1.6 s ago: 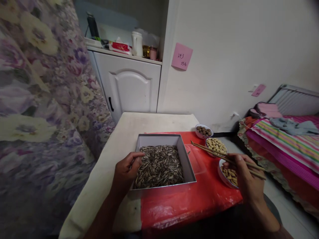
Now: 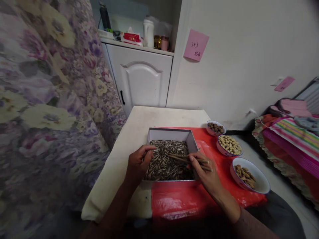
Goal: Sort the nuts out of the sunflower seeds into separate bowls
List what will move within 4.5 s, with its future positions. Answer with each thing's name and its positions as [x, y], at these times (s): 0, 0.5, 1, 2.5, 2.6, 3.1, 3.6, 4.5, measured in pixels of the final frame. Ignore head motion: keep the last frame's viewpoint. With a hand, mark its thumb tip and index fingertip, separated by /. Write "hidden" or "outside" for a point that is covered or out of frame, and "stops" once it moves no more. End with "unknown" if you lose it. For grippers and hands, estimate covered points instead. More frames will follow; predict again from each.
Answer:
pair of wooden chopsticks: [188, 159] [191, 161] [244, 161] [228, 183] [228, 183] [222, 163] [217, 163] [214, 164]
left hand: [151, 152]/[155, 150] [151, 152]/[155, 150] [151, 151]/[154, 149] [166, 172]/[166, 166] [163, 173]/[164, 168] [149, 153]/[148, 138] [143, 156]/[148, 149] [146, 158]/[148, 152]
right hand: [190, 157]/[187, 160] [198, 157]/[193, 161] [255, 160]/[246, 159] [236, 183]/[226, 185] [235, 182]/[226, 185] [225, 163]/[219, 167] [219, 159]/[216, 167] [216, 161]/[212, 168]

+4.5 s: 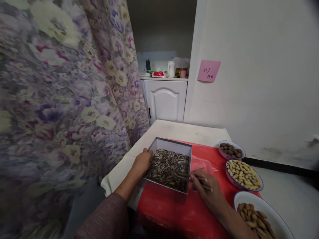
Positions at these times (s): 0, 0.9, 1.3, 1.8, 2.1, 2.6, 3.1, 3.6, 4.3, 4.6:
pair of wooden chopsticks: [192, 178] [235, 168] [207, 174] [192, 174] [191, 175] [195, 173] [191, 175] [196, 175] [232, 173] [202, 179]
right hand: [192, 175]/[190, 181] [237, 164]/[232, 166] [206, 172]/[203, 178] [190, 174]/[186, 177] [188, 174]/[185, 179] [194, 171]/[191, 175] [188, 173]/[186, 179] [194, 171]/[192, 176] [232, 171]/[226, 170] [200, 174]/[197, 181]

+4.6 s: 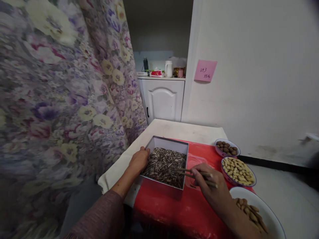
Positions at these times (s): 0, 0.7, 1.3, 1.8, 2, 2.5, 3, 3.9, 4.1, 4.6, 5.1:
pair of wooden chopsticks: [196, 175] [186, 176] [178, 175] [185, 180] [194, 182] [220, 189] [181, 174] [208, 184] [222, 186] [191, 178] [181, 170]
right hand: [194, 170]/[191, 177] [186, 175]/[185, 180] [179, 172]/[178, 175] [187, 176]/[184, 180] [201, 180]/[195, 183] [232, 192]/[224, 185] [181, 171]/[178, 178] [221, 184]/[211, 181] [236, 189]/[227, 183] [195, 176]/[189, 179] [180, 167]/[176, 170]

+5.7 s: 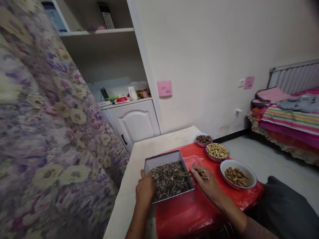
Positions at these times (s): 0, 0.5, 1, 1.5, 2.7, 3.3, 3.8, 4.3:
pair of wooden chopsticks: [191, 174] [189, 173] [212, 167] [206, 172] [187, 177] [198, 174] [208, 165] [187, 175]
right hand: [192, 170]/[191, 177] [187, 170]/[188, 178] [217, 164]/[212, 168] [210, 168]/[206, 174] [189, 172]/[188, 179] [201, 169]/[198, 175] [212, 163]/[208, 165] [184, 172]/[182, 177]

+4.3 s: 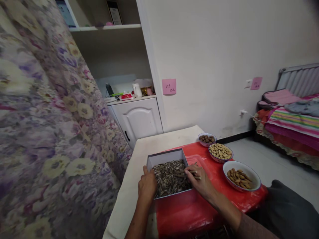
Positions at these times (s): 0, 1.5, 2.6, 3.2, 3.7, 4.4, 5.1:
pair of wooden chopsticks: [189, 173] [202, 176] [196, 185] [182, 161] [177, 170] [179, 172] [160, 166]
square box of sunflower seeds: [170, 174] [170, 174] [170, 174] [170, 179] [168, 179] [166, 178] [165, 178]
left hand: [151, 177]/[153, 173] [151, 177]/[153, 174] [151, 176]/[153, 172] [151, 173]/[152, 165] [150, 175]/[153, 167] [146, 174]/[149, 166] [147, 175]/[150, 166]
right hand: [186, 170]/[184, 175] [205, 174]/[199, 173] [197, 183]/[192, 185] [183, 161]/[180, 161] [176, 167]/[177, 173] [178, 168]/[179, 173] [159, 166]/[157, 168]

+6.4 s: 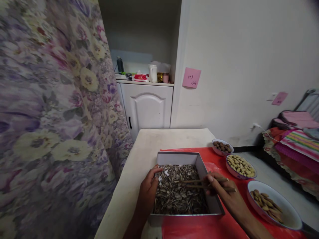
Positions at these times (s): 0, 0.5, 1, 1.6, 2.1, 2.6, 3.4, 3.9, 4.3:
pair of wooden chopsticks: [206, 183] [189, 173] [189, 173] [198, 181] [205, 183] [236, 178] [239, 184] [211, 184] [200, 181]
right hand: [209, 177]/[206, 184] [188, 169]/[187, 174] [189, 169]/[190, 175] [198, 178]/[198, 184] [206, 177]/[206, 185] [246, 174]/[242, 175] [243, 181]/[238, 184] [212, 180]/[206, 181] [199, 177]/[198, 181]

